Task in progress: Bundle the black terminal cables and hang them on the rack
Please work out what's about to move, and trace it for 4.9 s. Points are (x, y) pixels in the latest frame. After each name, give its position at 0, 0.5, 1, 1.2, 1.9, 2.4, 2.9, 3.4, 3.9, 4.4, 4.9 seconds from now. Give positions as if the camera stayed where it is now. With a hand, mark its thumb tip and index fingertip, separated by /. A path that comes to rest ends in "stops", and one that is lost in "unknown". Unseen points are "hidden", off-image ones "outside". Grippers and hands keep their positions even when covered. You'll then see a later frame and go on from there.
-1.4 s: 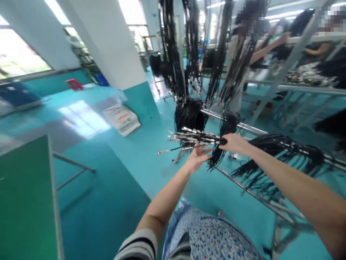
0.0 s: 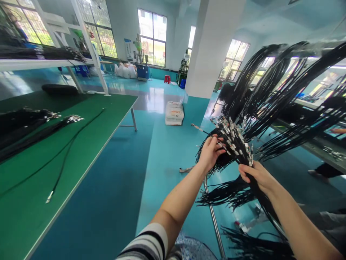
thick bundle of black terminal cables: (250, 176) (252, 173) (265, 169) (267, 165) (293, 174) (287, 174) (250, 171) (246, 170) (262, 181) (264, 186) (263, 180)
left hand: (216, 137)/(219, 136) (213, 128)/(218, 133) (210, 140)/(212, 143) (212, 133)/(215, 138) (231, 132)/(234, 137) (221, 138)/(224, 143) (223, 144)/(225, 146) (250, 159)/(249, 158) (258, 164)/(255, 160) (253, 155)/(248, 157) (260, 165)/(257, 162)
right hand: (238, 165)/(245, 173) (241, 173)/(242, 174) (248, 162)/(255, 163) (250, 159)/(256, 161) (281, 154)/(280, 153) (274, 165)/(276, 168) (246, 176)/(248, 176) (240, 170)/(241, 169) (262, 154)/(259, 158) (245, 212)/(242, 208) (262, 176)/(266, 184)

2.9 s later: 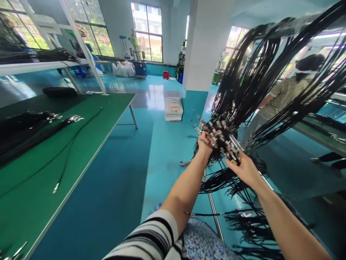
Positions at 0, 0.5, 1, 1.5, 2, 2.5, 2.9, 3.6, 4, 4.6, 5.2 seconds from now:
thick bundle of black terminal cables: (234, 155) (230, 155) (241, 162) (246, 168) (244, 163) (262, 167) outside (328, 174) (343, 168) (342, 155) outside
left hand: (210, 132)/(212, 134) (232, 144)/(232, 143) (237, 147)/(236, 144) (237, 140)/(233, 142) (240, 148)/(239, 146) (244, 134)/(240, 137) outside outside outside outside outside
right hand: (229, 160)/(231, 160) (225, 155)/(227, 154) (242, 137)/(240, 142) (225, 192)/(224, 189) (244, 159)/(248, 167) (242, 204)/(264, 176) (299, 184)/(329, 179) (333, 212)/(335, 213) (297, 216)/(296, 216) (273, 200)/(274, 202) (276, 208)/(277, 210)

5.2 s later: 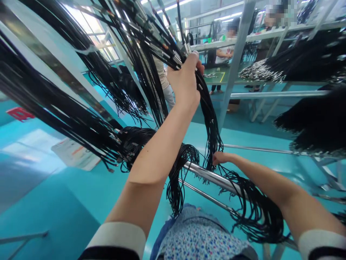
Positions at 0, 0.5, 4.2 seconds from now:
thick bundle of black terminal cables: (209, 116) (220, 101) hidden
left hand: (196, 51)/(190, 62) (186, 24)/(195, 60) (177, 212)/(186, 213)

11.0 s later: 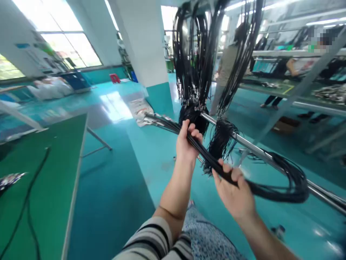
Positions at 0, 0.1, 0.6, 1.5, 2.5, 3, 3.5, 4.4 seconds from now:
slim bundle of black terminal cables: (243, 186) (241, 193) (230, 198) (217, 192) (216, 187) (222, 188) (234, 187) (251, 198)
left hand: (185, 121)/(189, 122) (186, 128)/(187, 129) (200, 151)/(203, 151) (199, 160)/(203, 160) (195, 146)/(197, 146) (199, 147)/(200, 145) (207, 152)/(209, 149) (215, 150)/(216, 153)
right hand: (246, 171)/(242, 179) (232, 182)/(229, 186) (215, 155)/(214, 153) (189, 122)/(188, 119) (212, 113)/(211, 117) (222, 135)/(222, 141) unknown

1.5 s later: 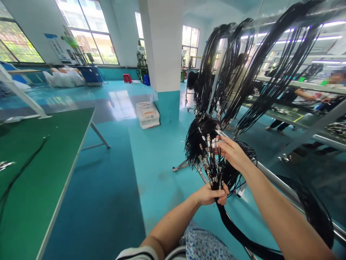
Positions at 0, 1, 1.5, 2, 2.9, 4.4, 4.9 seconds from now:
slim bundle of black terminal cables: (249, 243) (241, 232) (250, 237) (269, 241) outside (228, 177) (235, 174)
left hand: (224, 192)/(227, 192) (215, 170)/(215, 169) (220, 172)/(220, 169) (232, 182)/(232, 177) (251, 187)/(248, 188) (200, 153)/(197, 154) (196, 144)/(197, 147)
right hand: (217, 143)/(214, 139) (242, 137)/(239, 140) (251, 164)/(249, 171) unknown

